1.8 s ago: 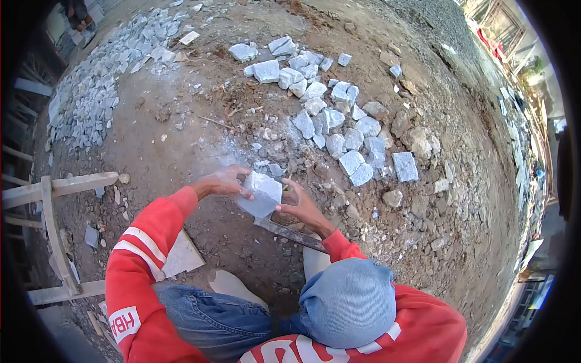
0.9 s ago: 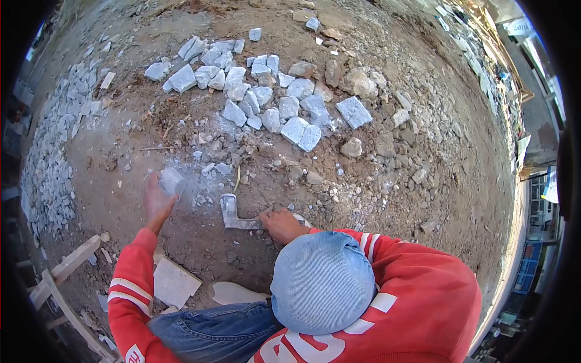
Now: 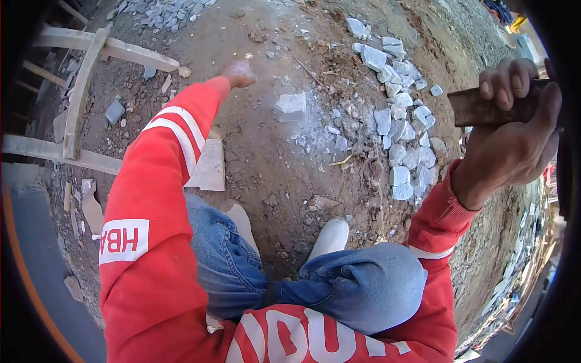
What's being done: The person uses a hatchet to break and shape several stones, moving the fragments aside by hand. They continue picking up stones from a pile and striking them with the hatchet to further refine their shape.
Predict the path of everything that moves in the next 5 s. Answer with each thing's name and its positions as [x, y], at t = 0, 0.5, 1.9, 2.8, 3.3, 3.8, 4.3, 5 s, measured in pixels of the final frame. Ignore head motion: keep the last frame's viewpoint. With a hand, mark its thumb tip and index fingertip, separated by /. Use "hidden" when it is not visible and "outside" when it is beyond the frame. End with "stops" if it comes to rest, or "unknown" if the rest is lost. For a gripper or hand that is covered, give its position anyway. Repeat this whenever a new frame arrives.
metal hatchet: [486, 106] [314, 120] [309, 187] [309, 187] [310, 182] [299, 183] [373, 178] [534, 77]
pale gray stone block: [290, 107] [290, 107] [274, 136] [404, 224] [401, 221] stops
split gray stone piece: hidden [331, 109] [399, 214] [429, 201] stops
left hand: [252, 79]/[243, 70] [250, 94]/[247, 79] [276, 145]/[280, 125] [303, 154]/[302, 143] [288, 159]/[294, 150] [279, 154]/[284, 144] [278, 153]/[283, 143] [277, 158]/[281, 149]
right hand: [543, 95]/[526, 61] [308, 142]/[311, 146] [394, 216]/[414, 211] [398, 203]/[407, 198] [322, 218]/[334, 205] [302, 214]/[304, 217] [358, 204]/[361, 205] [513, 91]/[503, 87]

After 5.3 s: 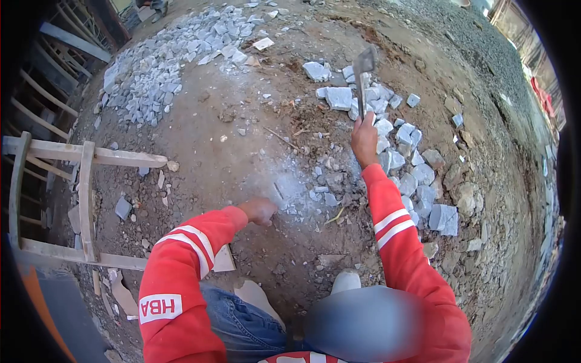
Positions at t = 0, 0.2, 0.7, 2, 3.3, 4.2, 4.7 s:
metal hatchet: [361, 86] [354, 110] [350, 110] [525, 98] [405, 172] [503, 219] [439, 236]
left hand: [269, 227]/[271, 215] [272, 232]/[275, 222] [284, 213]/[284, 208] [286, 214]/[286, 210] [285, 220]/[289, 210] [283, 228]/[289, 217] [285, 217]/[291, 205]
right hand: [357, 118]/[366, 116] [353, 125]/[354, 133] [350, 130]/[356, 128] [507, 89]/[506, 96] [395, 190]/[393, 205] [474, 247]/[466, 260] [423, 247]/[419, 258]

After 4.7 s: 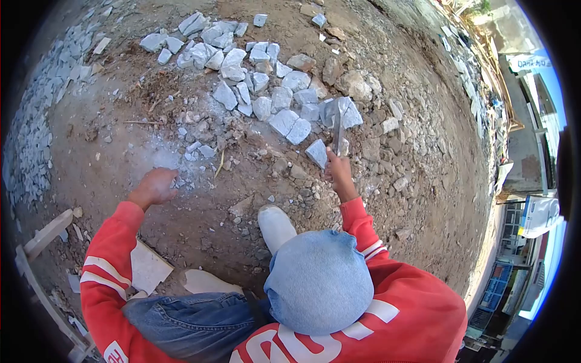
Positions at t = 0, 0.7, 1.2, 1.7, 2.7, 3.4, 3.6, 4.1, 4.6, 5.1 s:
metal hatchet: [339, 130] [330, 129] [441, 145] [415, 99] [345, 169] [362, 122] [431, 82] [362, 113] [337, 116] [474, 116]
left hand: [173, 193]/[172, 178] [174, 192]/[174, 179] [172, 204]/[172, 190] [176, 210]/[177, 195] [171, 194]/[171, 180] [174, 199]/[173, 186] [173, 213]/[174, 202] [181, 196]/[181, 183] [175, 189]/[174, 175] [175, 205]/[176, 190]
right hand: [327, 148]/[329, 161] [318, 149]/[320, 159] [393, 122]/[384, 134] [390, 128]/[387, 148] [338, 197]/[342, 207] [354, 147]/[355, 155] [398, 107]/[398, 123] [347, 138]/[350, 151] [315, 132]/[317, 141] [392, 90]/[386, 106]

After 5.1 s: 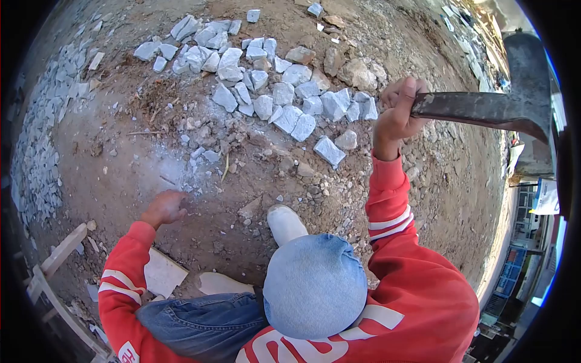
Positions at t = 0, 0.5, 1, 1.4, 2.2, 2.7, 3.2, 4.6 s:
metal hatchet: [486, 109] [383, 69] [345, 111] [291, 110] [262, 145] [134, 347] outside hidden
left hand: [184, 212]/[184, 197] [187, 213]/[187, 198] [182, 193]/[182, 185] [152, 208]/[150, 196] unknown
right hand: [395, 83]/[389, 101] [352, 102]/[352, 118] [325, 130]/[326, 143] [293, 134]/[300, 140] [446, 305]/[456, 299] outside outside/[396, 353] unknown

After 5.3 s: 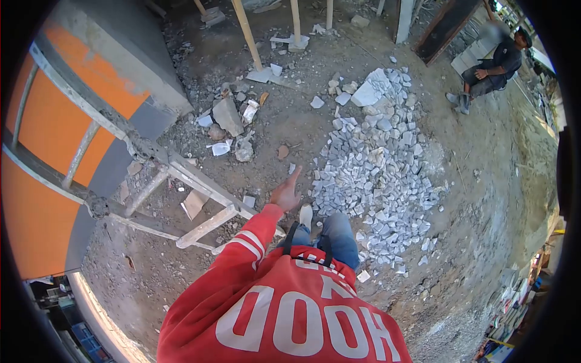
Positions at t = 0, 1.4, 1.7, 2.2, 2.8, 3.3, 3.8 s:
metal hatchet: hidden [407, 106] [385, 105] hidden hidden [299, 111] [310, 72]
left hand: [298, 197]/[294, 173] [312, 66]/[310, 64] [287, 40]/[284, 43] [268, 30]/[267, 33] [265, 31]/[264, 35] [268, 33]/[267, 37] [274, 32]/[274, 35]
right hand: [354, 268]/[353, 271] [395, 105]/[399, 113] [380, 103]/[375, 110] [350, 88]/[347, 96] [323, 99]/[321, 107] [272, 102]/[270, 110] [295, 63]/[291, 71]

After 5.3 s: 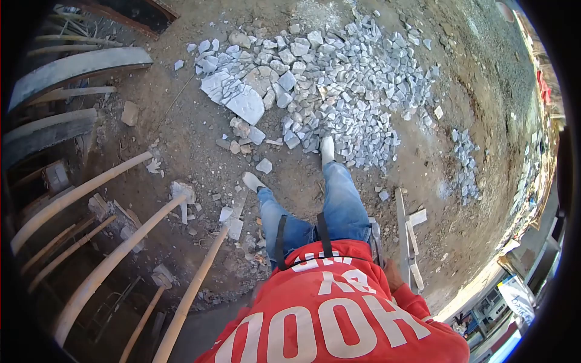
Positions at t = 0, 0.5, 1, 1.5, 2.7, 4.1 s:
metal hatchet: [377, 243] [376, 199] [367, 232] [308, 128] [308, 106] [289, 108]
left hand: [280, 289]/[278, 282] [314, 252]/[306, 254] [303, 271]/[300, 274] [233, 143]/[197, 134] [304, 111]/[300, 101] [319, 113]/[316, 109]
right hand: [370, 269]/[373, 264] [392, 222]/[390, 213] [382, 253]/[385, 244] [327, 144]/[329, 142] [311, 106]/[316, 99] [274, 112]/[273, 103]

